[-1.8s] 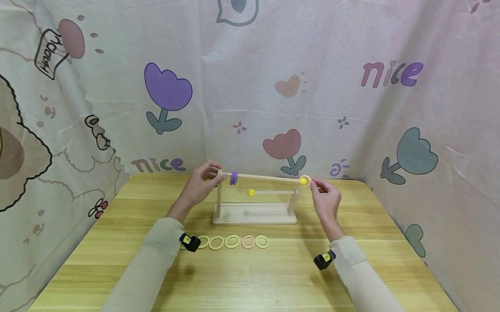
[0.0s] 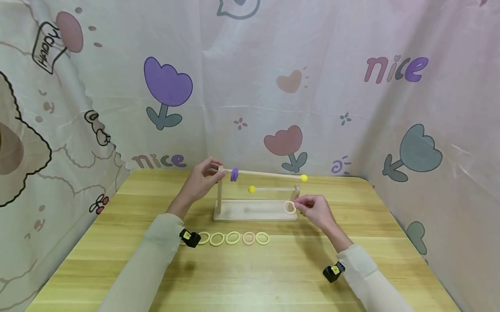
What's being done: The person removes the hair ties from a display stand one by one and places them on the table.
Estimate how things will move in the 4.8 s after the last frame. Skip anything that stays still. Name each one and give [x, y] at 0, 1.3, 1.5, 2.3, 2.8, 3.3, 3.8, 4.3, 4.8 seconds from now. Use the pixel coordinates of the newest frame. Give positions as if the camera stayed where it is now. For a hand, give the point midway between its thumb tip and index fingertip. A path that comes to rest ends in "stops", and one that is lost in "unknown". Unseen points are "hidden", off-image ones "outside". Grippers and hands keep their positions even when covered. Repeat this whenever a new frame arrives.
peach pink hair tie: [290, 207] [281, 227] [280, 229] [277, 233] stops
right hand: [291, 206] [281, 226] [281, 228] [278, 232] stops

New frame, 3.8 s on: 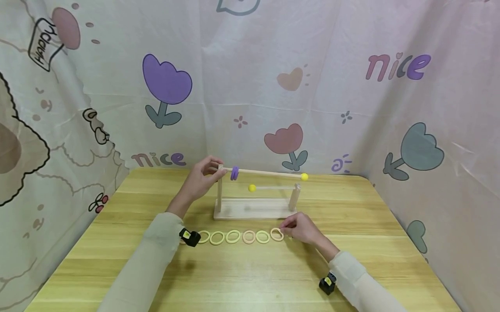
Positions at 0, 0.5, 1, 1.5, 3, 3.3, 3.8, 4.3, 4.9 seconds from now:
right hand: [277, 233] [276, 233] [277, 234] [278, 230] [250, 193] [247, 189] [240, 184] [232, 180] [225, 183]

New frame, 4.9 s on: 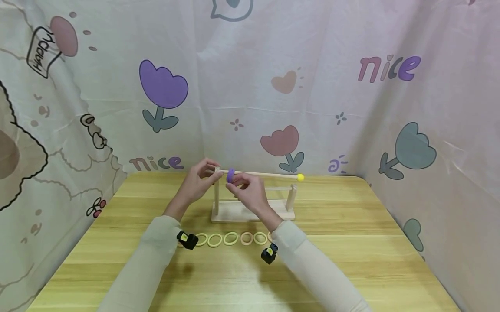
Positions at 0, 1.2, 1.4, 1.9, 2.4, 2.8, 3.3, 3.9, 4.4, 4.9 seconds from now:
purple hair tie: [232, 176] [245, 175] [246, 175] [250, 175] [256, 175] [261, 175] [266, 175] [273, 175] [280, 176] [283, 177]
right hand: [222, 185] [240, 180] [244, 178] [248, 177] [255, 175] [260, 174] [267, 175] [274, 175] [280, 175] [285, 176]

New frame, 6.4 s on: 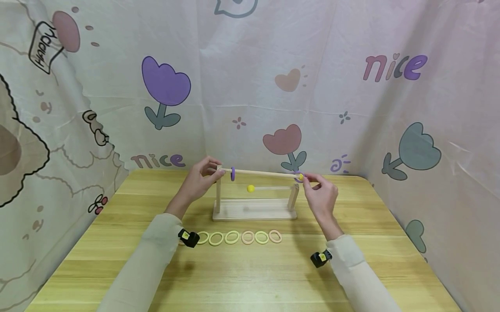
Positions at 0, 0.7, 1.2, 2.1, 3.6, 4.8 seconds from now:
purple hair tie: [299, 178] [304, 178] [305, 178] [312, 177] [307, 196] [297, 212]
right hand: [301, 177] [307, 177] [308, 177] [316, 176] [309, 194] [298, 211]

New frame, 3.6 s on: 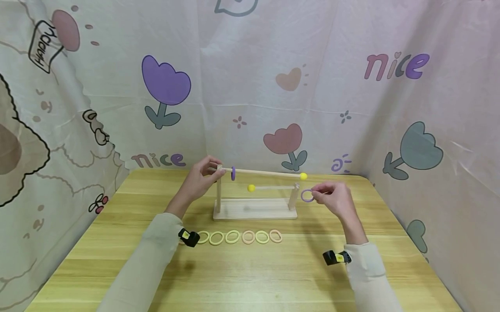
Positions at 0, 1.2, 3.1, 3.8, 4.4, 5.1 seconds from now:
purple hair tie: [308, 196] [298, 211] [290, 235] stops
right hand: [310, 193] [299, 210] [289, 233] [288, 233] [288, 231] [278, 209]

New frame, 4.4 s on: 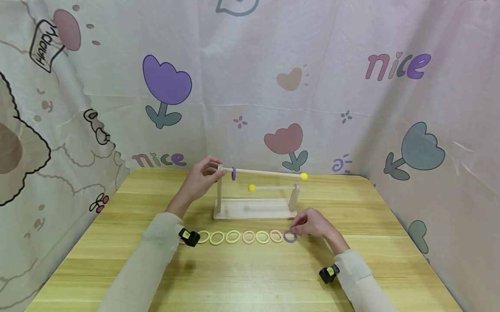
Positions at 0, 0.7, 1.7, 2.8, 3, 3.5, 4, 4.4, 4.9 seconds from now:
right hand: [288, 231] [279, 209] [253, 182] [235, 178] [234, 178] [229, 178] [229, 177] [229, 176] [235, 176]

